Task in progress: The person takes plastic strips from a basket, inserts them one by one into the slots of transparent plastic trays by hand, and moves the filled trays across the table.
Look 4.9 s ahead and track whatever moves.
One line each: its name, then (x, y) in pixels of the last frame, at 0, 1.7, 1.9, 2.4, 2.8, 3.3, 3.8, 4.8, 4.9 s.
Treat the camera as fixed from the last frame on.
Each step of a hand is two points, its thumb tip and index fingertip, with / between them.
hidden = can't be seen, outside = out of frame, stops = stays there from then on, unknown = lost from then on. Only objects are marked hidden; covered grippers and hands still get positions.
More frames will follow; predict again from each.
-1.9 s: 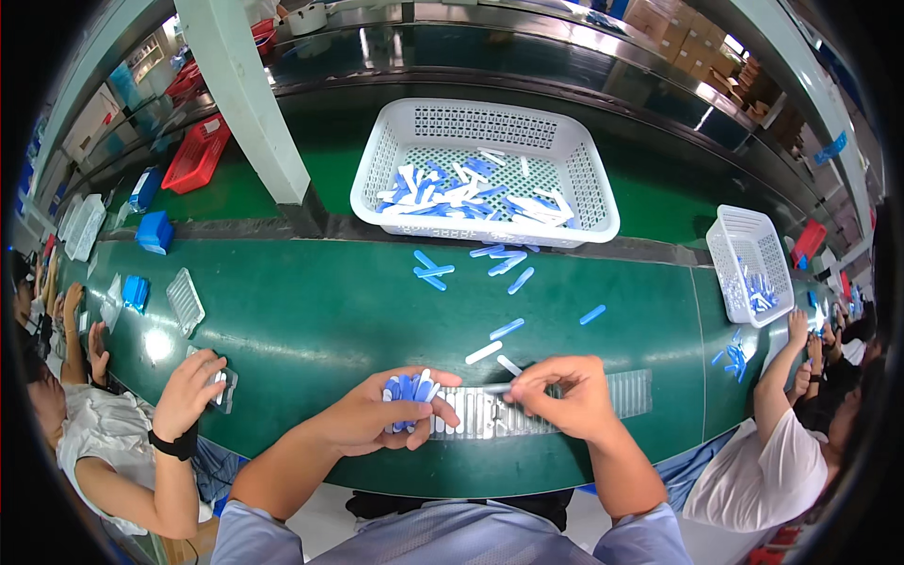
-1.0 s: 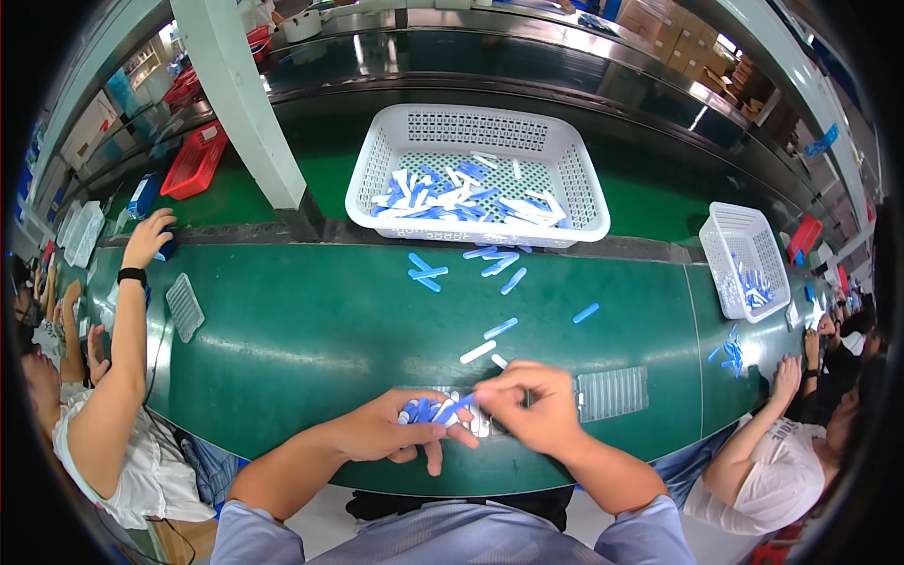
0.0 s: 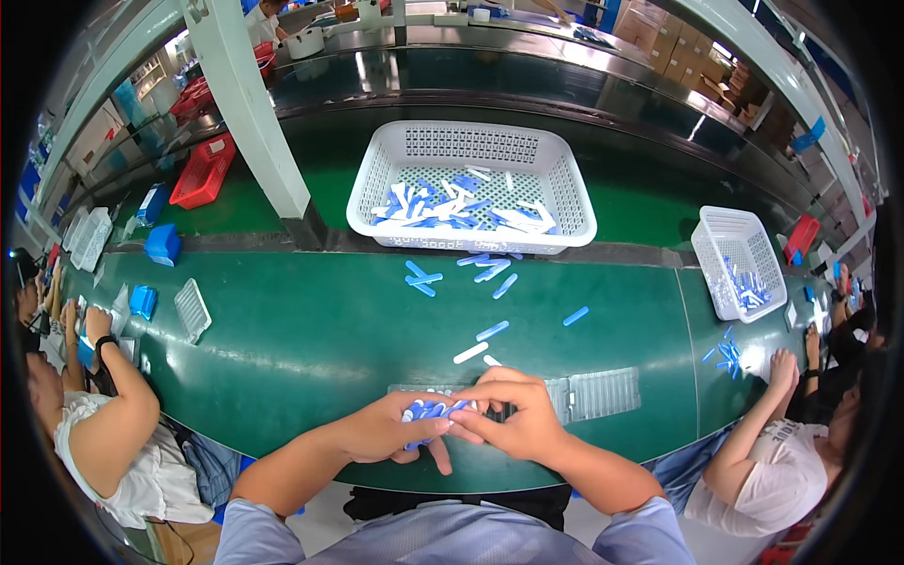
bunch of blue and white plastic strips: (428, 415) (455, 456) (450, 454) (446, 445) (461, 450) stops
blue and white plastic strip: hidden hidden (489, 436) (502, 405) stops
blue and white plastic strip: hidden hidden hidden hidden (521, 384) (516, 404) stops
left hand: (457, 426)/(475, 412) (475, 462)/(486, 447) (474, 457)/(484, 442) (468, 449)/(476, 435) (487, 453)/(492, 439) (482, 454)/(491, 438) (493, 455)/(500, 449) (490, 447)/(494, 438) (490, 445)/(495, 437)
right hand: (457, 422)/(454, 398) (508, 423)/(508, 414) (506, 430)/(509, 427) (520, 441)/(516, 423) (535, 395)/(546, 394) (520, 431)/(511, 411) (515, 454)/(509, 440) (527, 423)/(515, 415) (521, 425)/(513, 419)

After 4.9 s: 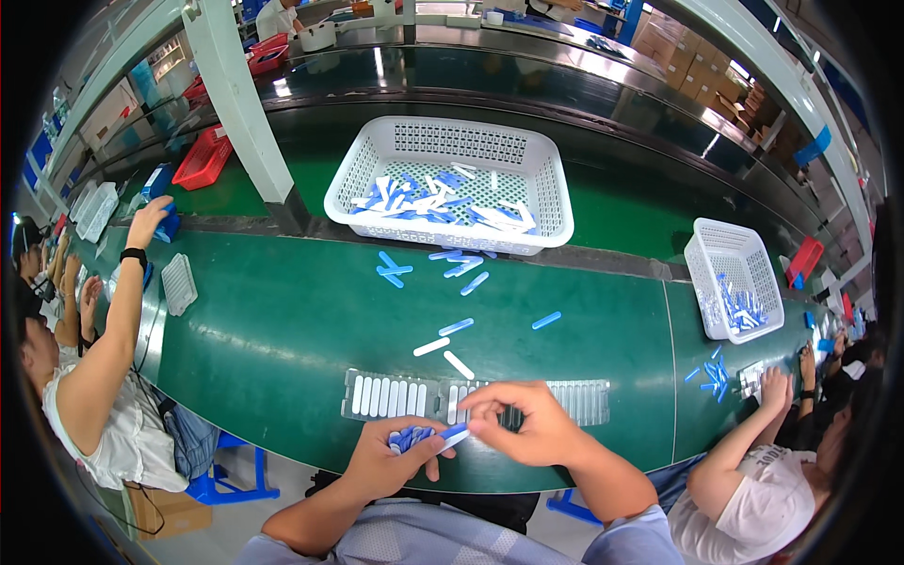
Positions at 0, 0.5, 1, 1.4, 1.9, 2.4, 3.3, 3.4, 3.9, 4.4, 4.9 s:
bunch of blue and white plastic strips: (411, 439) (397, 438) (419, 444) (455, 450) (419, 444) (407, 446) (473, 444) (474, 436) (461, 445) (427, 372) (433, 371)
blue and white plastic strip: (453, 431) (481, 405) stops
blue and white plastic strip: hidden hidden (476, 416) (519, 374) (495, 397) (490, 409) (490, 404) (491, 402) (484, 406) stops
blue and white plastic strip: hidden hidden hidden hidden hidden hidden (533, 354) (534, 355) (542, 343) (533, 385) (495, 396)
left hand: (442, 442)/(450, 435) (424, 438)/(431, 428) (453, 444)/(459, 433) (459, 450)/(479, 419) (449, 458)/(463, 436) (430, 453)/(453, 431) (484, 442)/(490, 414) (480, 434)/(489, 403) (472, 441)/(493, 414) (465, 388)/(474, 377) (454, 370)/(474, 353)
right hand: (473, 425)/(465, 418) (490, 424)/(492, 415) (483, 419)/(477, 412) (543, 378)/(535, 364) (503, 406)/(505, 398) (502, 438)/(499, 414) (557, 342)/(562, 361) (560, 340)/(562, 360) (566, 333)/(566, 351) (550, 357)/(548, 363) (513, 391)/(507, 386)

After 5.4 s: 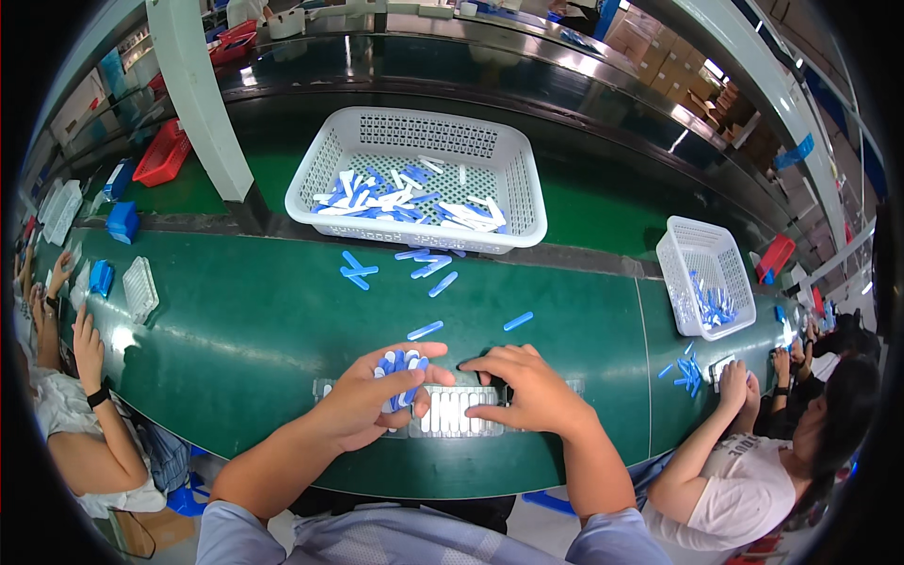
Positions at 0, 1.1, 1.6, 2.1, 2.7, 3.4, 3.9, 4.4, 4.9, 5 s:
bunch of blue and white plastic strips: (401, 373) (420, 391) (417, 382) (419, 383) (401, 391) (321, 395) (281, 383) (407, 433) (380, 423) (359, 429)
transparent slotted plastic tray: (359, 404) (359, 404) (359, 404) (359, 404) (361, 406) (310, 399) (258, 383) stops
transparent slotted plastic tray: (459, 411) (459, 411) (459, 411) (459, 411) (459, 411) (459, 411) (459, 411) (457, 413) (422, 430) (412, 437)
blue and white plastic strip: (436, 412) (436, 412) (436, 412) (436, 412) (436, 412) (436, 412) (436, 412) (434, 413) (398, 431) (388, 436)
blue and white plastic strip: (446, 412) (446, 412) (446, 412) (446, 412) (446, 412) (446, 412) (446, 412) (444, 414) (407, 431) (397, 438)
blue and white plastic strip: (456, 412) (456, 412) (456, 412) (456, 412) (456, 412) (456, 412) (456, 412) (454, 414) (417, 432) (407, 438)
blue and white plastic strip: (453, 411) (453, 411) (453, 411) (453, 411) (453, 411) (453, 411) (453, 411) (463, 414) (428, 430) (418, 439)
blue and white plastic strip: (463, 411) (463, 411) (463, 411) (463, 411) (463, 411) (463, 411) (463, 411) (472, 417) (435, 434) (425, 443)
blue and white plastic strip: hidden (521, 339) (498, 397) (490, 410) (492, 417) (492, 417) (486, 418) (480, 419) (444, 436) (435, 446)
blue and white plastic strip: hidden (455, 390) (445, 377) (445, 379) (499, 374) (517, 395) (493, 404) (490, 415) (457, 433) (449, 443)
left hand: (422, 375)/(440, 352) (447, 402)/(456, 387) (441, 395)/(456, 370) (441, 395)/(455, 373) (421, 406)/(434, 370) (345, 437)/(335, 382) (314, 421)/(301, 363) (430, 458)/(429, 412) (402, 461)/(392, 403) (391, 463)/(383, 409)
right hand: (477, 410)/(468, 376) (542, 336)/(540, 349) (515, 393)/(512, 394) (509, 443)/(498, 428) (526, 370)/(520, 364) (543, 401)/(535, 393) (504, 419)/(507, 412) (487, 442)/(488, 409) (455, 459)/(449, 405) (450, 463)/(439, 405)

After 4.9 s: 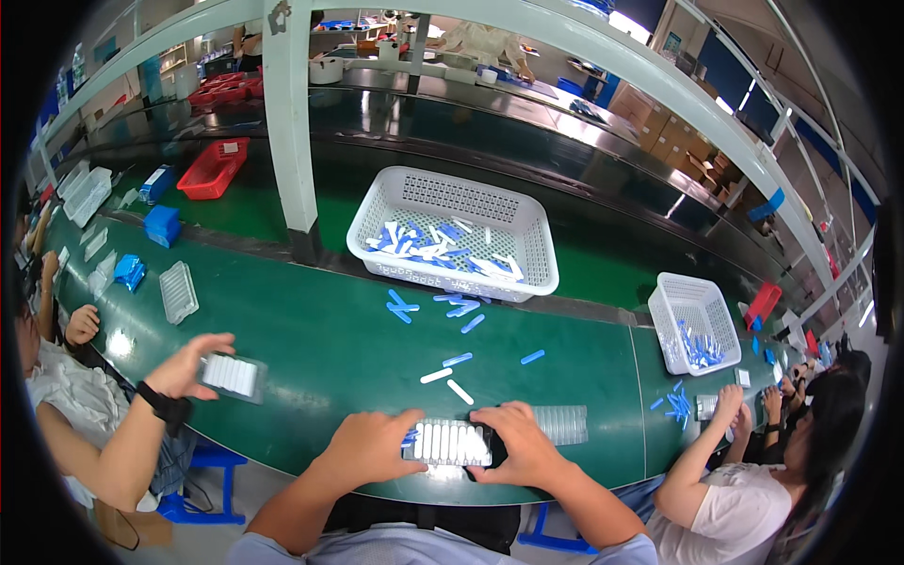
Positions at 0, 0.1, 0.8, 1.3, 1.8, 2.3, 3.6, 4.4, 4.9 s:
bunch of blue and white plastic strips: (410, 436) (393, 438) (355, 406) (362, 410) (363, 430) (359, 436) (371, 438) (370, 442) (339, 429)
transparent slotted plastic tray: (448, 442) (441, 445) (434, 468) (438, 467) (426, 457) (422, 426) (430, 418) (435, 451) (419, 445)
left hand: (428, 470)/(421, 419) (420, 468)/(416, 421) (410, 438)/(399, 398) (413, 429)/(402, 406) (384, 423)/(395, 451) (388, 429)/(394, 441) (395, 428)/(400, 443) (395, 440)/(391, 458) (384, 430)/(362, 438)
right hand: (476, 469)/(475, 418) (472, 471)/(468, 415) (449, 489)/(412, 466) (462, 482)/(417, 465) (451, 457)/(411, 434) (442, 481)/(428, 450) (441, 453)/(427, 430) (476, 434)/(437, 420) (433, 459)/(393, 440)

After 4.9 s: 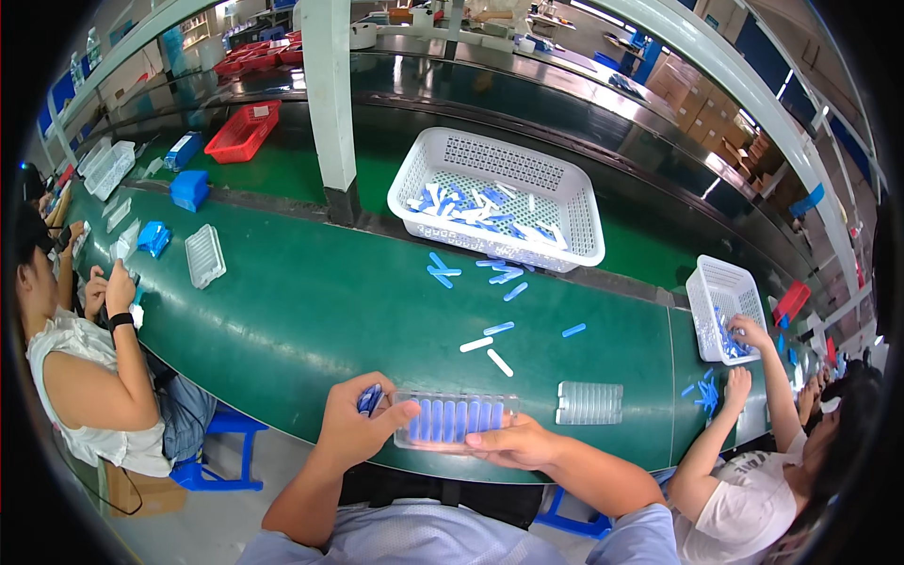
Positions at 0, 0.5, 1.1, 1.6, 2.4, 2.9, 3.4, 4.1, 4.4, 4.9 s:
bunch of blue and white plastic strips: (371, 401) (388, 389) (408, 393) (318, 385) (232, 418) (353, 426) (402, 439) (413, 448) (419, 440) (410, 447)
transparent slotted plastic tray: (455, 421) (452, 435) (448, 444) (420, 431) (227, 332) (227, 332) hidden hidden hidden hidden
transparent slotted plastic tray: (589, 403) (589, 403) (589, 403) (589, 403) (589, 403) (570, 409) (462, 414) stops
blue and white plastic strip: hidden hidden hidden hidden hidden hidden hidden (449, 463) (462, 442) (442, 439)
left hand: (419, 404)/(394, 411) (377, 379)/(418, 390) (419, 415)/(461, 422) (361, 409)/(371, 389) (253, 421)/(262, 419) (369, 421)/(387, 405) (422, 440)/(438, 421) (434, 456)/(446, 465) (440, 442)/(448, 441) (430, 453)/(447, 445)
right hand: (469, 436)/(427, 414) (475, 446)/(423, 429) (471, 453)/(428, 443) (434, 465)/(407, 433) (277, 385)/(240, 324) (573, 435)/(591, 399) (466, 447)/(477, 413) (464, 456)/(459, 449) (481, 449)/(480, 427) (467, 442)/(452, 422)

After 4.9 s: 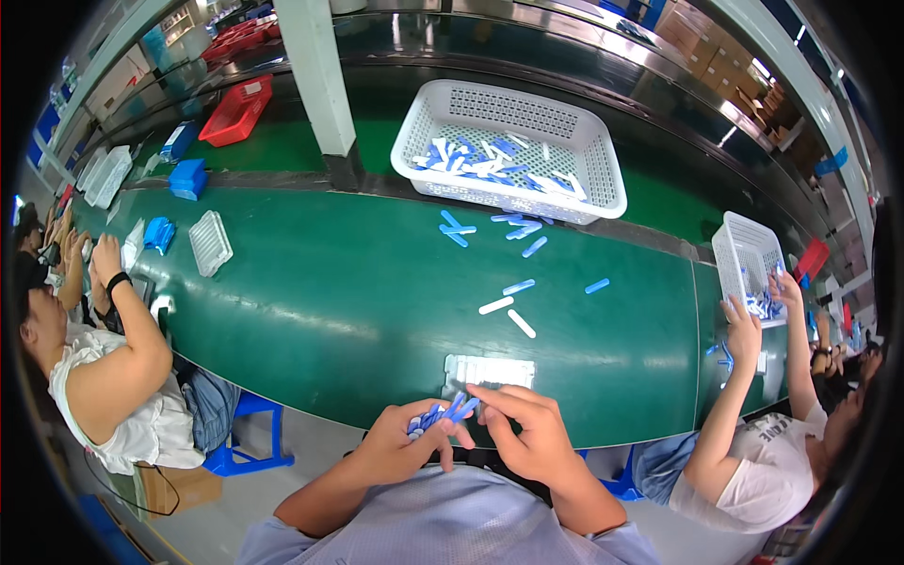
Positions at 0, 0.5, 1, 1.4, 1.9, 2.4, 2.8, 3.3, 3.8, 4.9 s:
bunch of blue and white plastic strips: (432, 420) (397, 404) (412, 410) (392, 400) (411, 405) (387, 398) (397, 400) (404, 402) (404, 405) (427, 411)
blue and white plastic strip: (465, 410) (460, 381) stops
blue and white plastic strip: hidden hidden (444, 398) (470, 388) (467, 380) stops
blue and white plastic strip: hidden hidden hidden (414, 382) (437, 391) (491, 375) (476, 379) (479, 370) stops
blue and white plastic strip: hidden hidden hidden hidden hidden hidden hidden (502, 364) (487, 383) (488, 370)
blue and white plastic strip: hidden hidden hidden hidden hidden hidden hidden (424, 402) (426, 405) (462, 403)
left hand: (453, 424)/(471, 414) (410, 404)/(428, 390) (430, 409)/(449, 397) (411, 398)/(429, 384) (427, 409)/(448, 388) (408, 400)/(426, 384) (412, 407)/(428, 381) (423, 412)/(442, 393) (419, 414)/(439, 390) (451, 410)/(464, 406)
right hand: (491, 412)/(474, 391) (475, 386)/(479, 373) (467, 400)/(469, 382) (484, 398)/(485, 385) (485, 386)/(480, 367) (508, 370)/(508, 368) (488, 370)/(479, 339) (518, 362)/(516, 362) (493, 372)/(488, 342) (476, 396)/(477, 388)

